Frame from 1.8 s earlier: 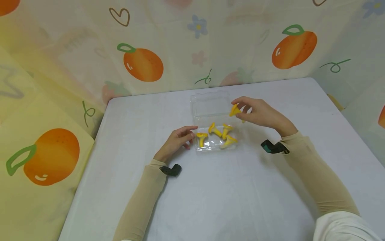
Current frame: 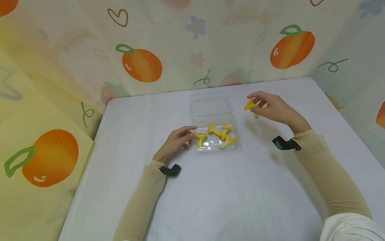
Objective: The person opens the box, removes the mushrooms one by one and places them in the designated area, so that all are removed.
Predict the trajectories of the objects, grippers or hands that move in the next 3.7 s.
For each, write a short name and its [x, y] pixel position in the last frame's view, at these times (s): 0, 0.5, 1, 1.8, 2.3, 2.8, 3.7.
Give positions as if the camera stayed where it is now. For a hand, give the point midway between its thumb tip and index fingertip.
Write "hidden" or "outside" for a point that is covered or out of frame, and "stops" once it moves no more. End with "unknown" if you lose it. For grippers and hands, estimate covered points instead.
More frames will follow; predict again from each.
yellow toy mushroom: [251, 104] [254, 103] [257, 102] [264, 97] [268, 95] [273, 93] [277, 92]
right hand: [246, 105] [249, 103] [252, 101] [258, 97] [262, 94] [267, 91] [272, 89]

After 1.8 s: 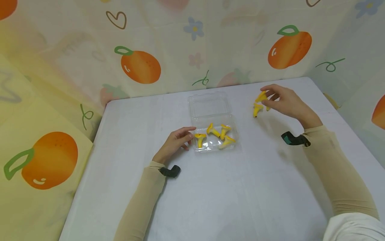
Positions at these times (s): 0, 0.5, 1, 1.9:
yellow toy mushroom: [262, 97] [266, 96] [271, 93] [275, 92]
right hand: [257, 97] [260, 94] [265, 91] [270, 89]

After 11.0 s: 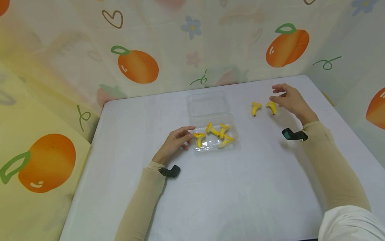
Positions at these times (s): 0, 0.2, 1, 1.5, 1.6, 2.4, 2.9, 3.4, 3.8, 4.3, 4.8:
right hand: [266, 92] [262, 89] [247, 87] [237, 89] [235, 90] [220, 99] [214, 107] [209, 114] [207, 118] [207, 121] [206, 124]

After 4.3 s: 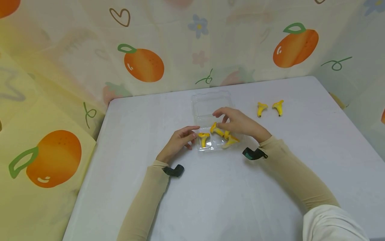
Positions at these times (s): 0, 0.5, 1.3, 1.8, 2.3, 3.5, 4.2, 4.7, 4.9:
right hand: [212, 121] [211, 124] [209, 126] [209, 127] [209, 128] [209, 132] stops

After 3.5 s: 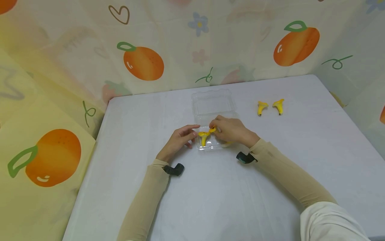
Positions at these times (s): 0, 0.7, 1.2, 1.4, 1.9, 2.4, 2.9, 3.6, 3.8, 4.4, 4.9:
yellow toy mushroom: [214, 131] [214, 130] [214, 129] [214, 128] [214, 126] [213, 126] [213, 126] [218, 120] [218, 119] [221, 115] [225, 112]
right hand: [210, 131] [210, 132] [211, 131] [210, 130] [209, 129] [208, 129] [209, 128] [212, 123] [213, 121] [216, 118] [220, 115]

